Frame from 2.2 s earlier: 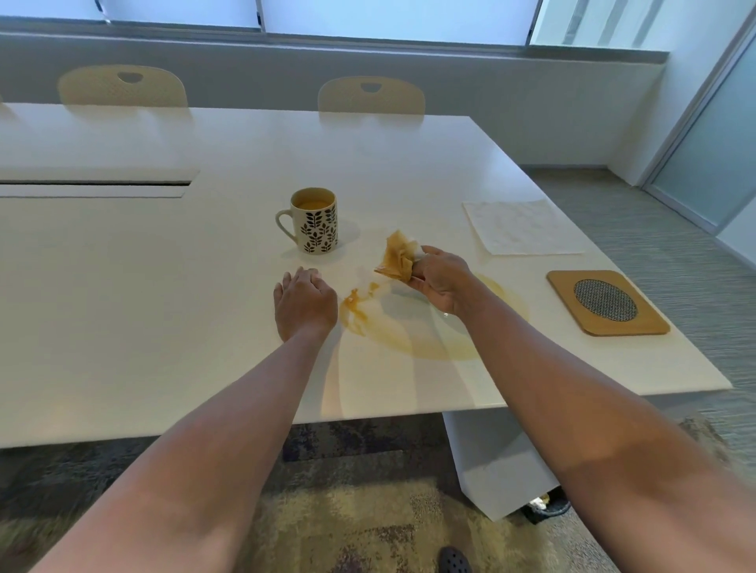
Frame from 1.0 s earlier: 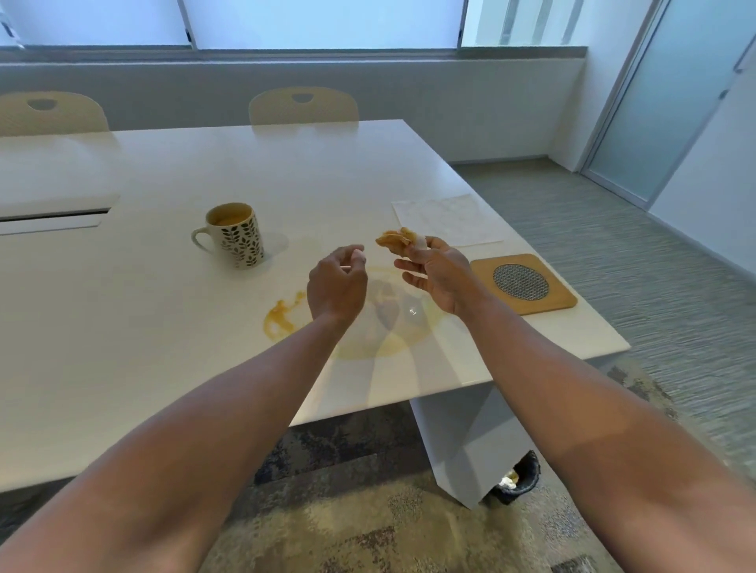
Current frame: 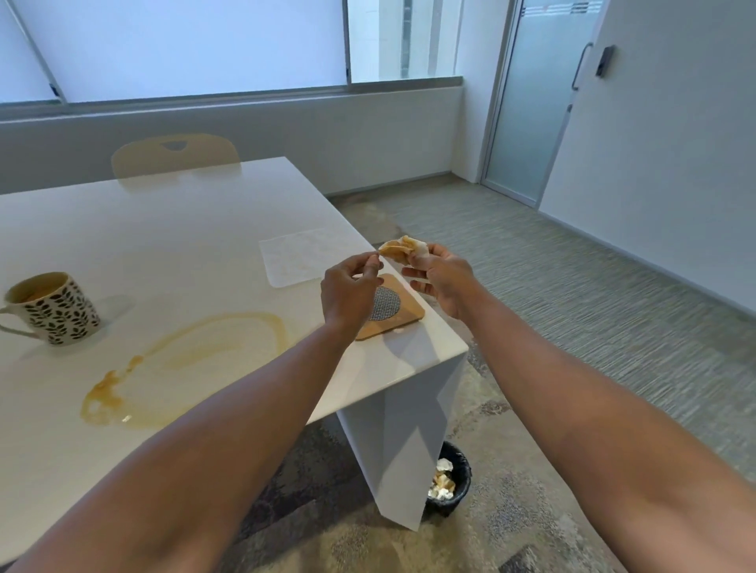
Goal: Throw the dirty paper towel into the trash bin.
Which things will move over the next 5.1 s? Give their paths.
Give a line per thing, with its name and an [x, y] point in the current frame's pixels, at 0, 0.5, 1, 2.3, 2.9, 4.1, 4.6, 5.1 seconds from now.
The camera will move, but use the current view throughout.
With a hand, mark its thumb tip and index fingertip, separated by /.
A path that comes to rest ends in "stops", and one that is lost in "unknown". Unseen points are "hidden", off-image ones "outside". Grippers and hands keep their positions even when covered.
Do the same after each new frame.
crumpled brown-stained paper towel: [402, 248] [469, 250] [509, 267] [497, 384] [482, 422] hidden hidden [455, 446]
left hand: [373, 257]/[378, 254] [439, 259]/[448, 255] [475, 279]/[481, 272] [477, 411]/[480, 399] [465, 443]/[466, 434] [487, 403]/[475, 387] [513, 363]/[497, 348] [508, 300]/[494, 283]
right hand: [409, 252]/[406, 248] [471, 257]/[469, 254] [505, 275]/[505, 272] [497, 396]/[499, 388] [487, 433]/[485, 427] [507, 396]/[509, 386] [532, 359]/[536, 344] [531, 302]/[536, 287]

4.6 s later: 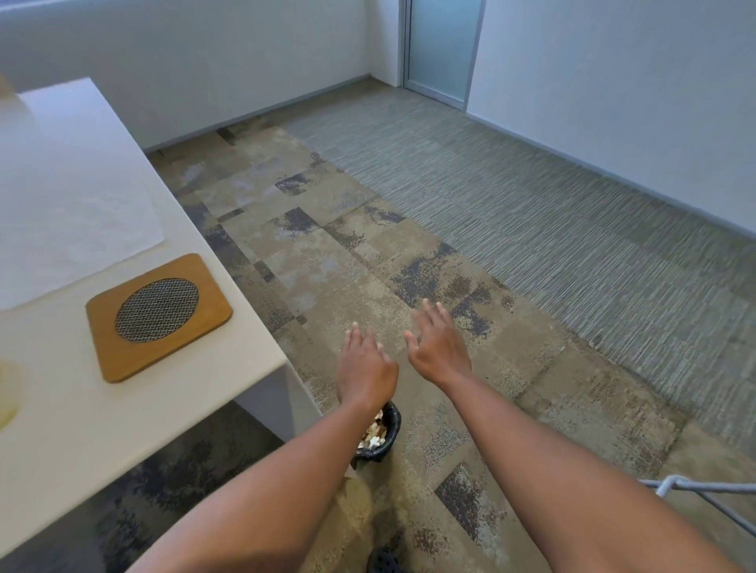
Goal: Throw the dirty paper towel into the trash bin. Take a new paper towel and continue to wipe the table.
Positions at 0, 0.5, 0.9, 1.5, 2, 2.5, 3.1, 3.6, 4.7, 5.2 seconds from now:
white paper towel: [65, 236] [65, 236] [65, 236] [65, 236] [65, 236] [86, 235] [62, 244] outside outside outside
left hand: [380, 342]/[366, 321] [351, 269]/[339, 244] [244, 233]/[238, 204] [30, 199]/[23, 168] [3, 241]/[6, 221] [25, 273]/[28, 255] outside outside outside outside
right hand: [407, 329]/[416, 306] [385, 265]/[396, 239] [300, 230]/[313, 200] [116, 210]/[134, 175] [48, 238]/[66, 214] [40, 260]/[57, 236] outside/[22, 269] outside outside outside

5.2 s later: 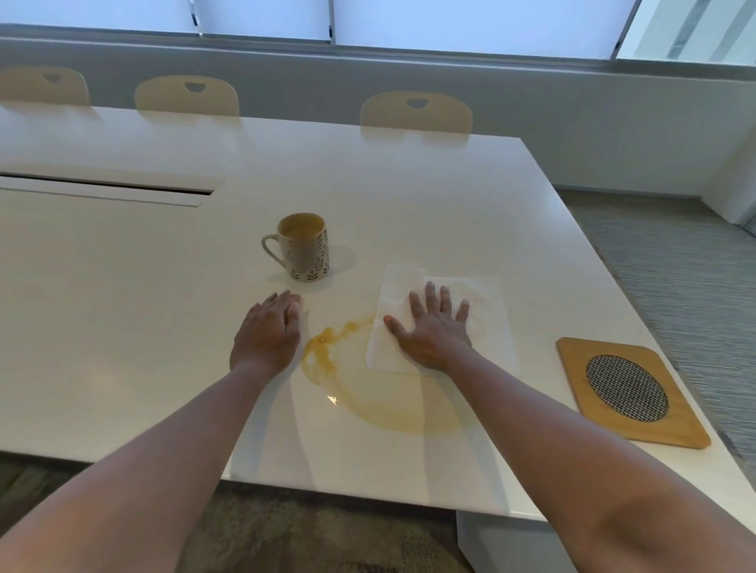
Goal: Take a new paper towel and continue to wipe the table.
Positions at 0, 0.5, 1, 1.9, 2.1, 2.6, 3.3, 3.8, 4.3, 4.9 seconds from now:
white paper towel: [439, 321] [422, 318] [375, 323] [375, 334] [367, 333] [360, 343] [376, 330] [353, 334] [362, 355] [358, 349]
left hand: [289, 305]/[296, 296] [287, 303]/[295, 294] [284, 301]/[293, 292] [284, 299]/[292, 293] [285, 299]/[293, 292] [283, 297]/[290, 290] stops
right hand: [391, 317]/[416, 289] [379, 319]/[378, 297] [342, 338]/[332, 320] [328, 339]/[349, 306] [321, 343]/[338, 308] [344, 363]/[314, 353] [353, 335]/[345, 336] [337, 362]/[298, 363] [343, 369]/[335, 373] [338, 343]/[340, 317]

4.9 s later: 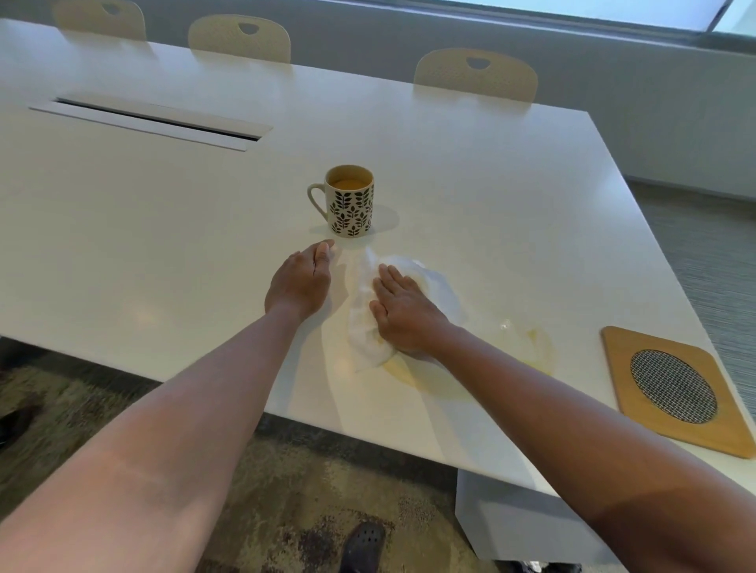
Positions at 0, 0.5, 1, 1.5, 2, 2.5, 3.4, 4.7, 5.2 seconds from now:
white paper towel: [396, 307] [373, 336] [433, 318] [483, 299] [414, 305] [505, 318] [420, 286] [360, 326] [451, 331]
left hand: [320, 245]/[328, 242] [324, 249]/[328, 245] [330, 256]/[332, 246] [331, 257]/[333, 247] [330, 257]/[334, 247] [331, 258]/[336, 250] [329, 258]/[338, 261] stops
right hand: [374, 300]/[378, 275] [376, 341]/[342, 335] [432, 317]/[405, 305] [437, 302]/[457, 280] [416, 320]/[384, 301] [497, 326]/[495, 307] [431, 296]/[427, 273] [376, 324]/[352, 319] [451, 307]/[455, 294]

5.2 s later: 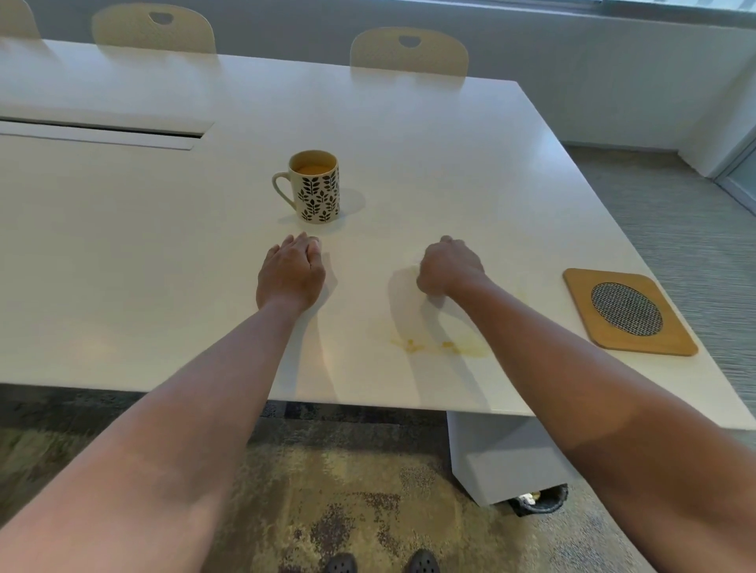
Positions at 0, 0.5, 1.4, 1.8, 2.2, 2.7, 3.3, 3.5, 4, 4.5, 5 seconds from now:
white paper towel: [435, 295] [409, 331] [448, 316] [500, 347] [388, 330] [395, 298] [414, 317] [433, 299] [437, 302] [531, 302] [484, 357]
right hand: [432, 273]/[433, 261] [417, 302]/[398, 321] [452, 306]/[444, 309] [504, 322]/[506, 328] [391, 306]/[392, 316] [393, 295]/[413, 308] [422, 322]/[419, 308] [447, 303]/[445, 303] [448, 311]/[427, 297] [540, 293]/[524, 301] [496, 358]/[482, 342]

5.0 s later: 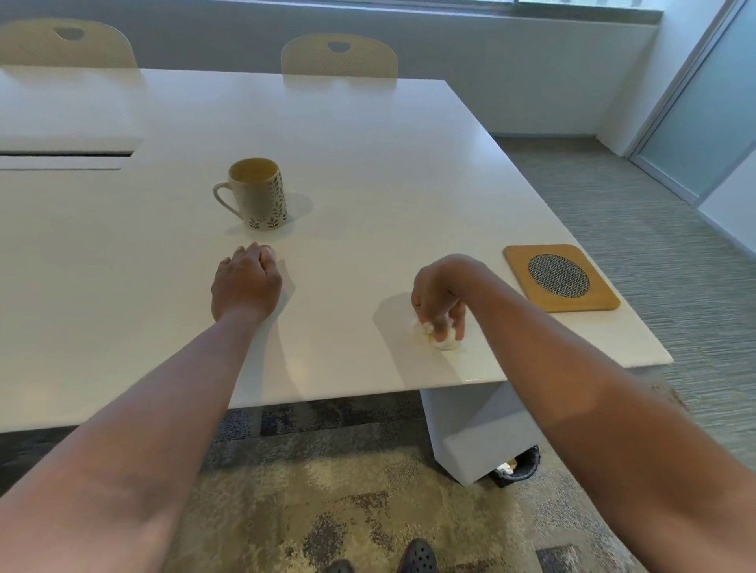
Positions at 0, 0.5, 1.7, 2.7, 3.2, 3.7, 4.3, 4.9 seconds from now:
white paper towel: [441, 336] [310, 328] [359, 307] [322, 302] [285, 270] [334, 215] [303, 244] [327, 247]
right hand: [451, 335]/[438, 323] [316, 318]/[309, 315] [363, 307]/[351, 303] [322, 292]/[334, 300] [275, 261]/[276, 269] [345, 214]/[343, 212] [310, 243]/[300, 242] [332, 248]/[323, 246]

